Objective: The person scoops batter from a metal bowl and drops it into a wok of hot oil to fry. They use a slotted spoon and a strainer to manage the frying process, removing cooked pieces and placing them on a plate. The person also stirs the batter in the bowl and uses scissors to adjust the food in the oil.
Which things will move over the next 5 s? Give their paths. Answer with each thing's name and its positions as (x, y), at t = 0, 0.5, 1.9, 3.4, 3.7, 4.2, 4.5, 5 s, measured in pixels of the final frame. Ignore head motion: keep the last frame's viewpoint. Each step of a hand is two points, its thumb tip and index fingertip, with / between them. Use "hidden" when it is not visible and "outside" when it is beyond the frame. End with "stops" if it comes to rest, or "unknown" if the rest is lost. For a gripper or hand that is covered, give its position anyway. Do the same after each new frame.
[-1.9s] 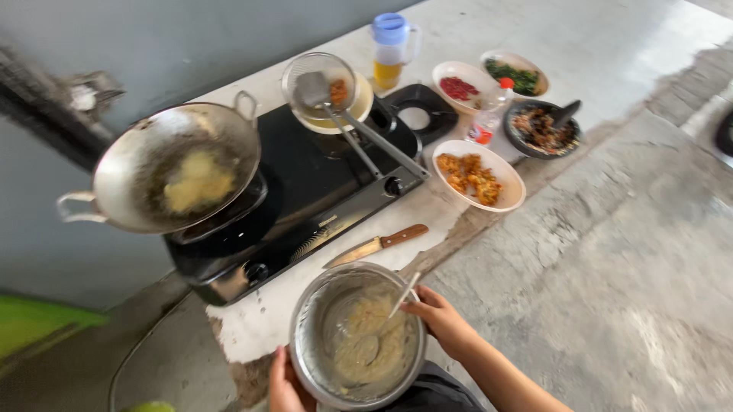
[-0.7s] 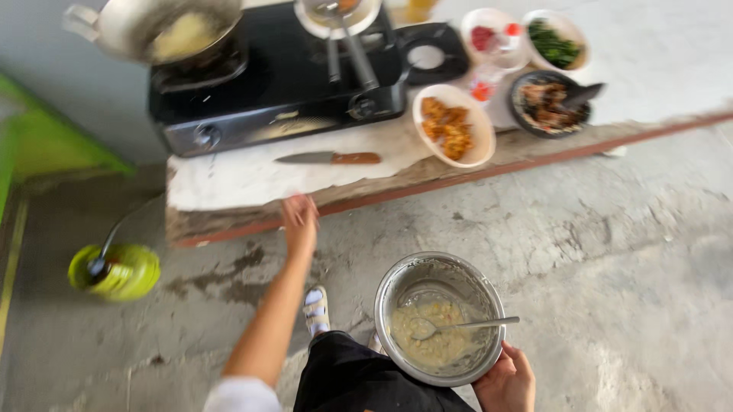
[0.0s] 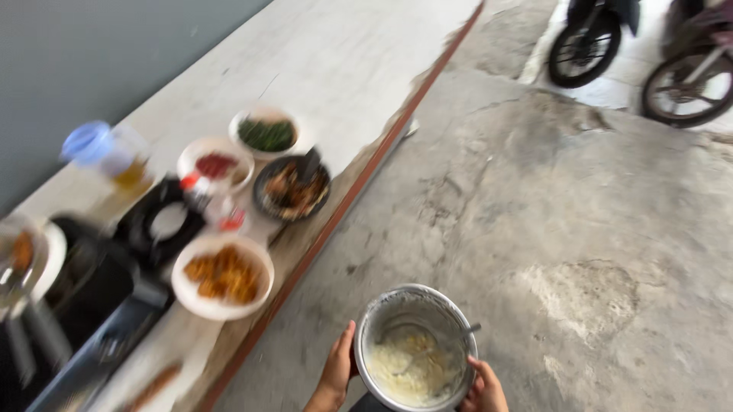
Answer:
metal batter bowl: (416, 348) (474, 229) (302, 102) hidden hidden hidden hidden hidden
metal spatula: (16, 338) (16, 338) (16, 338) (16, 338) outside outside outside outside
wire mesh strainer: (21, 300) (21, 300) (21, 300) (21, 300) (12, 256) (8, 219) (17, 233) (47, 234)
browned fritter: (22, 250) (22, 250) (22, 250) (22, 250) (18, 234) (1, 192) (12, 209) (30, 208)
left hand: (349, 329)/(371, 335) (413, 207)/(425, 221) (366, 212)/(358, 208) (8, 328)/outside (23, 311)/(32, 315) outside outside outside/(0, 401)
right hand: (473, 352)/(455, 351) (528, 259)/(512, 259) (337, 214)/(322, 220) (54, 292)/(49, 307) (76, 279)/(76, 285) (91, 249)/(90, 255) (95, 251)/(93, 260) (136, 255)/(132, 264)

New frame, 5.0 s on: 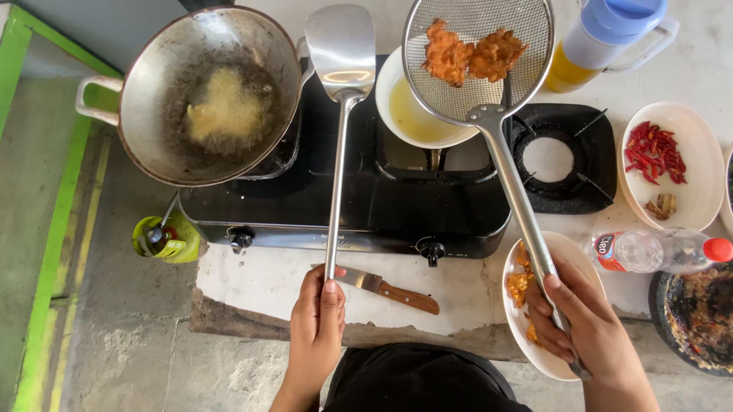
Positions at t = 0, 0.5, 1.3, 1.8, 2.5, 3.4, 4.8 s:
metal spatula: (341, 140) (362, 123) (359, 127) (404, 153) (410, 164) (410, 189) (410, 189)
wire mesh strainer: (488, 119) (487, 115) (510, 108) (596, 183) (586, 359) outside outside
browned fritter: (447, 54) (444, 58) (452, 69) (523, 123) (531, 293) (583, 364) (546, 348)
browned fritter: (496, 55) (496, 54) (511, 54) (584, 131) (598, 296) (647, 392) (574, 343)
left hand: (333, 282)/(347, 274) (342, 264)/(356, 257) (341, 263)/(356, 256) (370, 252)/(380, 242) (375, 231)/(383, 210) (347, 242)/(389, 235) (516, 303)/(521, 299)
right hand: (553, 280)/(525, 262) (550, 285)/(526, 260) (560, 263)/(537, 242) (640, 382)/(617, 343) outside outside outside

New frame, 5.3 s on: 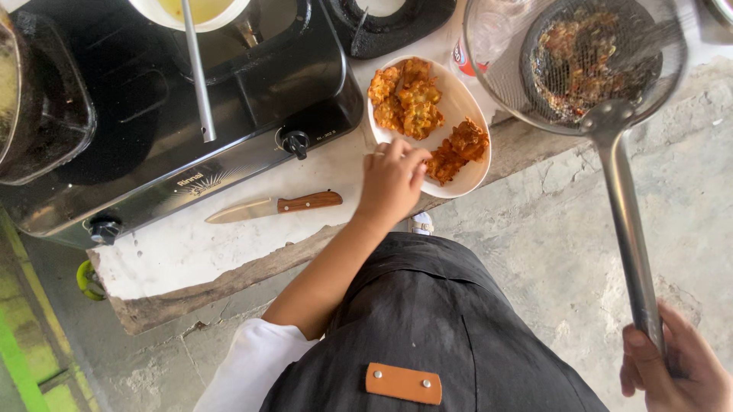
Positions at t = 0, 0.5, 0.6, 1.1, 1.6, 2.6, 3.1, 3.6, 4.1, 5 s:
wire mesh strainer: (606, 120) (628, 58) (610, 46) outside outside (251, 62) stops
browned fritter: (444, 164) (444, 164) (444, 164) (444, 164) (444, 164) (444, 164) (444, 164) (444, 164) (444, 164) (409, 122)
left hand: (428, 166)/(430, 155) (435, 181)/(412, 136) (421, 175)/(398, 140) (353, 223)/(347, 215) (304, 235)/(302, 224) (321, 228)/(325, 215) (380, 184)/(380, 169) (387, 133)/(375, 115) (383, 126)/(365, 107) (382, 131)/(379, 120)
right hand: (632, 334)/(647, 305) (633, 270)/(637, 232) (627, 251)/(622, 210) (398, 90)/(379, 62) (265, 69)/(264, 38) (451, 167)/(440, 150) (469, 131)/(459, 120) (444, 92)/(448, 86) (436, 86)/(434, 79) (437, 97)/(435, 79)

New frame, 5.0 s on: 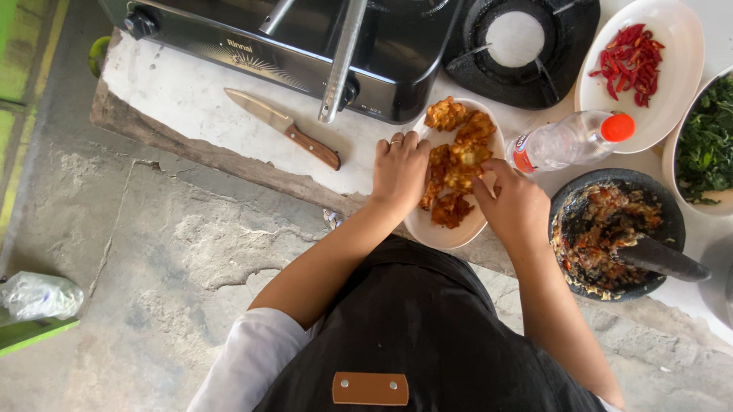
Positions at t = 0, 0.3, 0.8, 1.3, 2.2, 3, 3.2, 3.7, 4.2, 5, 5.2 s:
metal spatula: (278, 14) (278, 14) (278, 14) (278, 14) (278, 14) (278, 14) (278, 14) outside outside outside outside
wire mesh strainer: (347, 40) (347, 40) (347, 40) (347, 40) (347, 40) (347, 40) outside outside outside outside outside
browned fritter: (433, 181) (432, 183) (433, 208) (420, 200) (420, 200) (420, 200) (420, 200) (420, 200) (420, 200) hidden hidden
left hand: (413, 165)/(417, 155) (415, 167)/(410, 156) (416, 183)/(423, 169) (407, 163)/(420, 128) (488, 265)/(533, 225) (246, 132)/(255, 121) (249, 95)/(279, 101) (318, 27)/(339, 37) (251, 40)/(280, 49) (215, 111)/(227, 67) (204, 113)/(205, 86)
right hand: (473, 180)/(484, 165) (483, 191)/(488, 176) (472, 206)/(473, 188) (477, 177)/(486, 168) (389, 218)/(376, 198) (399, 78)/(398, 69) (372, 51)/(362, 48) (397, 82)/(391, 72) (353, 56)/(336, 45) outside outside

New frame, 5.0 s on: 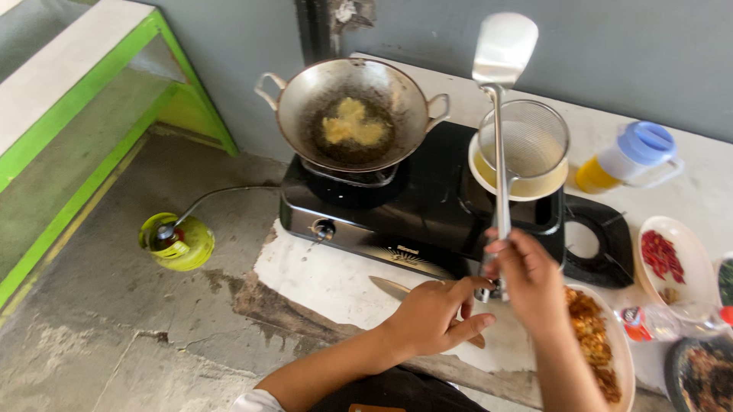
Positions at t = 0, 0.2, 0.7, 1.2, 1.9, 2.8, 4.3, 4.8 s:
metal spatula: (500, 149) (458, 114) (432, 85) (409, 119) (411, 111) (402, 105) (413, 121) (417, 139)
pale battered fritter: (337, 129) (337, 129) (337, 129) (337, 129) (321, 123) (302, 126) (302, 126) (300, 134)
small pale battered fritter: (350, 110) (350, 110) (350, 110) (350, 110) (347, 88) (316, 111) stops
left hand: (486, 324)/(484, 290) (426, 315)/(425, 294) (327, 322)/(320, 303) (337, 312)/(334, 299) stops
right hand: (497, 246)/(490, 236) (514, 190)/(518, 168) (473, 100)/(472, 89) (454, 121)/(452, 114) (465, 116)/(460, 119) (439, 117)/(439, 109) (465, 133)/(459, 124) (463, 145)/(464, 134)

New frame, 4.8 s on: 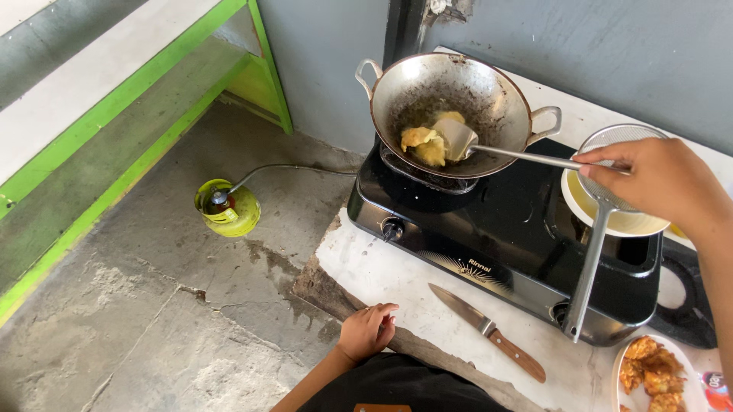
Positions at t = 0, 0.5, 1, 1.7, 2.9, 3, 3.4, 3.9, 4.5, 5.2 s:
metal spatula: (521, 156) (507, 143) (518, 138) (496, 139) (504, 126) (503, 124) (529, 114) (507, 122) (531, 136) (652, 194)
pale battered fritter: (419, 138) (412, 137) (421, 143) (416, 124) (415, 111) (418, 108) (425, 123) stops
left hand: (391, 319)/(394, 306) (391, 319)/(394, 309) (391, 319)/(395, 308) (390, 319)/(395, 309) (391, 322)/(395, 317) (390, 322)/(395, 317) (391, 322)/(396, 317) (392, 321)/(396, 316) (391, 322)/(395, 315) (422, 361)/(427, 341)
right hand: (580, 172)/(580, 160) (593, 187)/(580, 172) (614, 187)/(587, 171) (578, 172)/(558, 162) (564, 145)/(553, 134) (563, 146)/(551, 133) (601, 144)/(588, 134) (560, 154)/(547, 144) (567, 174)/(568, 158) (639, 279)/(642, 274)

